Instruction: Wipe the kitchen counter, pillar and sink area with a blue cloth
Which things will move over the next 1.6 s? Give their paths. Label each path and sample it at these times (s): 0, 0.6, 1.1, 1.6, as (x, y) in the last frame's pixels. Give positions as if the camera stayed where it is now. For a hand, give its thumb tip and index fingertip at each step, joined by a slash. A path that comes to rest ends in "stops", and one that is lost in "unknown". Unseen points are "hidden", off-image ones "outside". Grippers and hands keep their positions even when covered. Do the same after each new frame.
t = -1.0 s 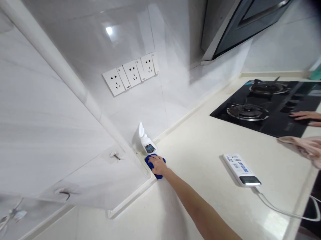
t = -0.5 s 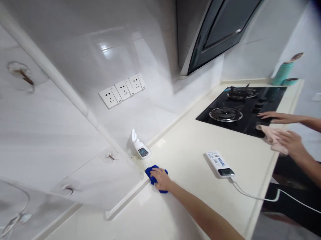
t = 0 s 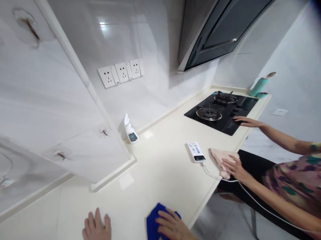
blue cloth: (160, 223) (170, 167) (145, 209) (151, 187)
right hand: outside/(156, 234) (168, 172)/(168, 162) (150, 236)/(143, 212) (148, 200)/(146, 188)

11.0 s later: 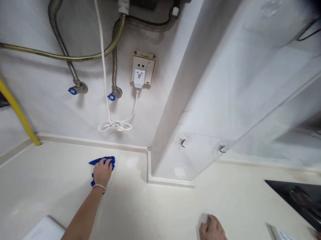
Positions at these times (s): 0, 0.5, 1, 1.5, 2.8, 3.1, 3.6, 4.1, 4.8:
blue cloth: (102, 167) (134, 198) outside (109, 194) (111, 169) (120, 185) outside (157, 233) (138, 166)
left hand: (110, 163)/(111, 160) (144, 199)/(147, 192) outside (117, 193)/(119, 185) (120, 168)/(119, 162) (129, 187)/(130, 180) outside outside (144, 167)/(145, 163)

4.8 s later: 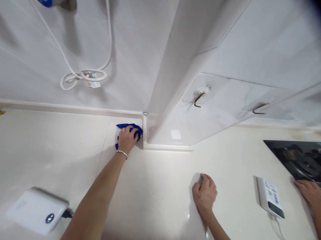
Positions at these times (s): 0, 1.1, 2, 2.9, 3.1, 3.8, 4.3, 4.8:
blue cloth: (129, 133) (128, 167) outside (112, 191) (107, 175) (103, 137) (103, 125) (98, 150)
left hand: (136, 134)/(137, 130) (137, 168)/(139, 161) outside (122, 188)/(123, 180) (116, 172)/(117, 164) (111, 134)/(111, 130) (110, 121)/(110, 118) (107, 146)/(106, 140)

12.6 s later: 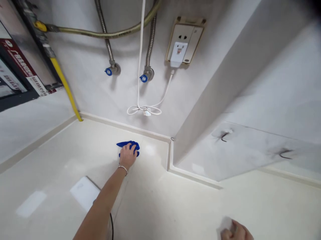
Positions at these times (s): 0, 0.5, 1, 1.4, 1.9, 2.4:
blue cloth: (129, 149) (133, 169) (142, 198) (133, 179) (108, 157) (76, 161)
left hand: (136, 150)/(135, 145) (139, 173)/(140, 166) (149, 207)/(151, 196) (138, 185)/(140, 177) (115, 158)/(115, 152) (85, 159)/(82, 153)

